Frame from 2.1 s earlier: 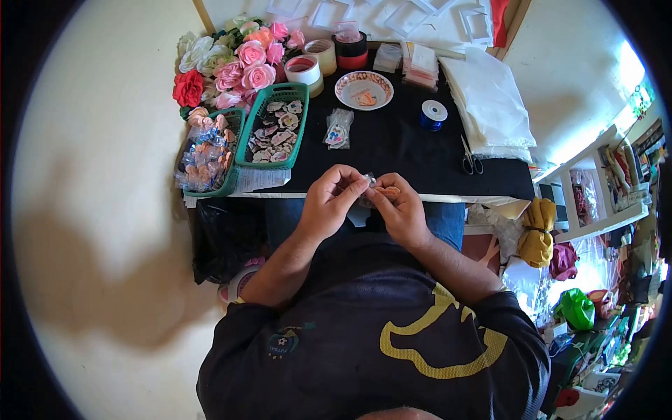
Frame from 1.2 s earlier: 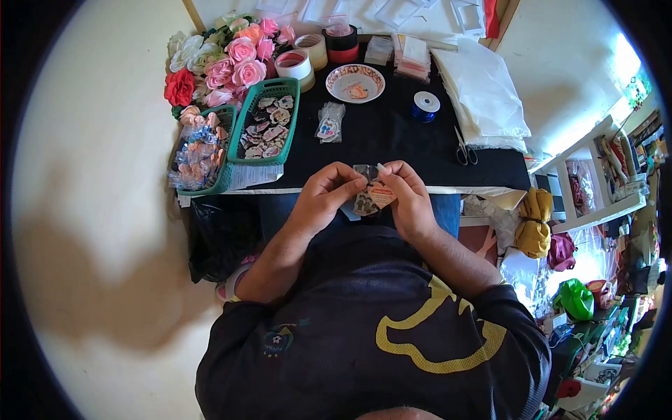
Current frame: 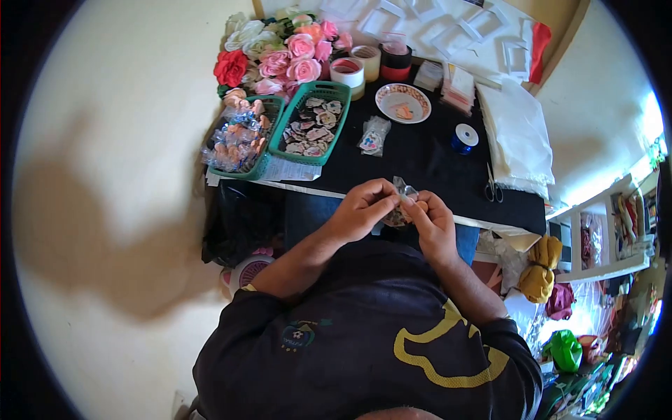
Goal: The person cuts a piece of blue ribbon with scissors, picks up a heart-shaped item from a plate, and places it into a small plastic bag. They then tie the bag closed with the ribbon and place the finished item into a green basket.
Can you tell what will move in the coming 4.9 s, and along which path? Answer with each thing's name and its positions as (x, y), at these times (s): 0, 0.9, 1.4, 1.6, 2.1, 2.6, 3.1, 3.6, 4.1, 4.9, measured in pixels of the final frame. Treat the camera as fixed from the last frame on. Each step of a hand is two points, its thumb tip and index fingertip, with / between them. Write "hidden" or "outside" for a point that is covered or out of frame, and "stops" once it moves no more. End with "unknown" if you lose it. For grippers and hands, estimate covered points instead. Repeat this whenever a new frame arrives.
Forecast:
clear favor bag with heart tag: (399, 206) (364, 186) (255, 96) (259, 101) hidden hidden hidden hidden hidden hidden
left hand: (395, 199)/(397, 200) (356, 184)/(355, 181) (246, 94)/(244, 95) (253, 101)/(250, 103) (279, 92)/(260, 81) (383, 144)/(370, 128) (375, 137)/(364, 128) (378, 137)/(364, 129) (442, 171)/(445, 160) (448, 143)/(444, 133)
right hand: (408, 201)/(407, 202) (403, 215)/(404, 199) (452, 183)/(454, 179) (447, 187)/(448, 187) (445, 185)/(448, 187) (444, 187)/(450, 189) (446, 186)/(451, 188) (450, 186)/(456, 189) (496, 189)/(499, 187) (497, 192)/(500, 187)

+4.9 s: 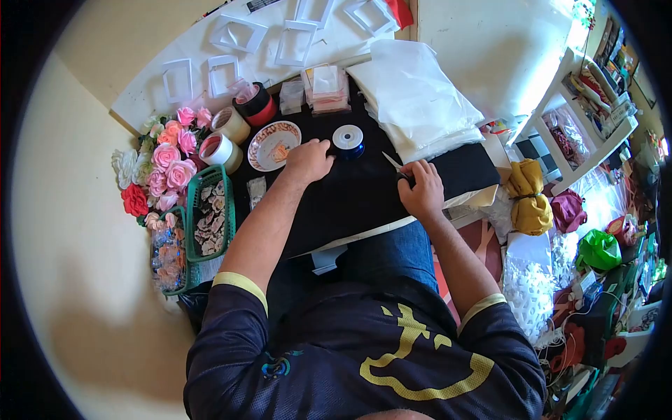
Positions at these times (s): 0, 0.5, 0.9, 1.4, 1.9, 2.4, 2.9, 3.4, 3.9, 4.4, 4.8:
scissors: (400, 169) (400, 169) (402, 172) (403, 172) (411, 180) (345, 207) (329, 196) (330, 196) (329, 195) (334, 194) (390, 170)
piece of blue ribbon: hidden hidden hidden hidden (312, 197) (307, 183) (295, 190) (298, 189) (296, 187) (300, 185) (302, 186)
left hand: (330, 160)/(324, 151) (318, 139)/(332, 134) (322, 185)/(321, 181) (320, 190)/(318, 188) (312, 198)/(310, 188) (303, 192)/(300, 185) (300, 194)/(289, 175) (302, 194)/(287, 175) (298, 193)/(289, 182) (300, 190)/(296, 186) (302, 191)/(299, 187)
right hand: (407, 180)/(407, 172) (405, 180)/(406, 171) (404, 180)/(406, 165) (398, 182)/(405, 166) (409, 189)/(419, 175) (340, 215)/(341, 209) (318, 203)/(322, 200) (319, 204)/(322, 197) (320, 203)/(323, 197) (323, 202)/(329, 196) (391, 182)/(400, 178)

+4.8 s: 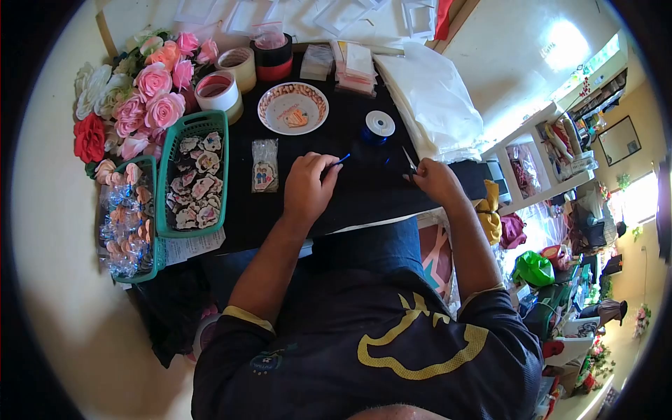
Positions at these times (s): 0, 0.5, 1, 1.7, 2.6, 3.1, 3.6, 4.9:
piece of blue ribbon: (339, 162) (343, 167) (343, 170) (345, 171) (328, 144) (357, 132) (350, 129) (315, 157)
peach heart-shaped tag: hidden hidden hidden hidden hidden (298, 110) (291, 108) (308, 158)
left hand: (338, 167)/(335, 162) (341, 171)/(337, 165) (344, 173)/(340, 168) (345, 175)/(340, 171) (336, 152)/(333, 133) (301, 121)/(284, 112) (296, 116)/(279, 118) (314, 163)/(309, 156)
right hand: (414, 178)/(421, 176) (448, 358)/(436, 331) (542, 384)/(483, 385) (560, 359)/(511, 364) (337, 145)/(338, 153) (351, 131)/(353, 142) (347, 133)/(357, 136) (322, 162)/(323, 157)

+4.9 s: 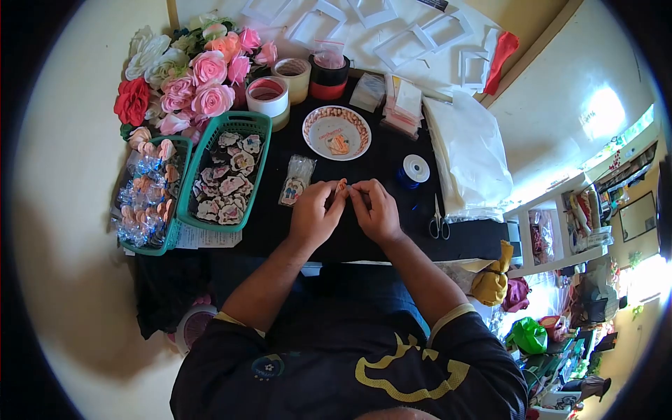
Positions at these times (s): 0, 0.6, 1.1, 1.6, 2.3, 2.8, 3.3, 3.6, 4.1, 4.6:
piece of blue ribbon: (349, 187) (351, 187) (349, 188) (356, 189) (363, 182) (356, 187) (349, 187) (351, 190) (355, 195) (355, 198)
peach heart-shaped tag: (341, 186) (346, 189) (347, 192) (351, 195) (355, 191) (353, 193) (351, 192) (357, 196) (380, 198) (380, 199)
left hand: (346, 192)/(343, 184) (345, 195)/(346, 187) (348, 200)/(348, 186) (349, 205)/(352, 188) (355, 205)/(355, 185) (353, 209)/(355, 188) (347, 190)/(346, 190) (346, 190)/(346, 189) (308, 186)/(299, 172) (311, 190)/(301, 176)
right hand: (354, 193)/(356, 188) (355, 195)/(358, 190) (350, 200)/(358, 193) (351, 198)/(362, 192) (354, 195)/(363, 190) (357, 191)/(366, 187) (353, 200)/(354, 188) (356, 196)/(359, 189) (374, 198)/(370, 198) (374, 199)/(371, 196)

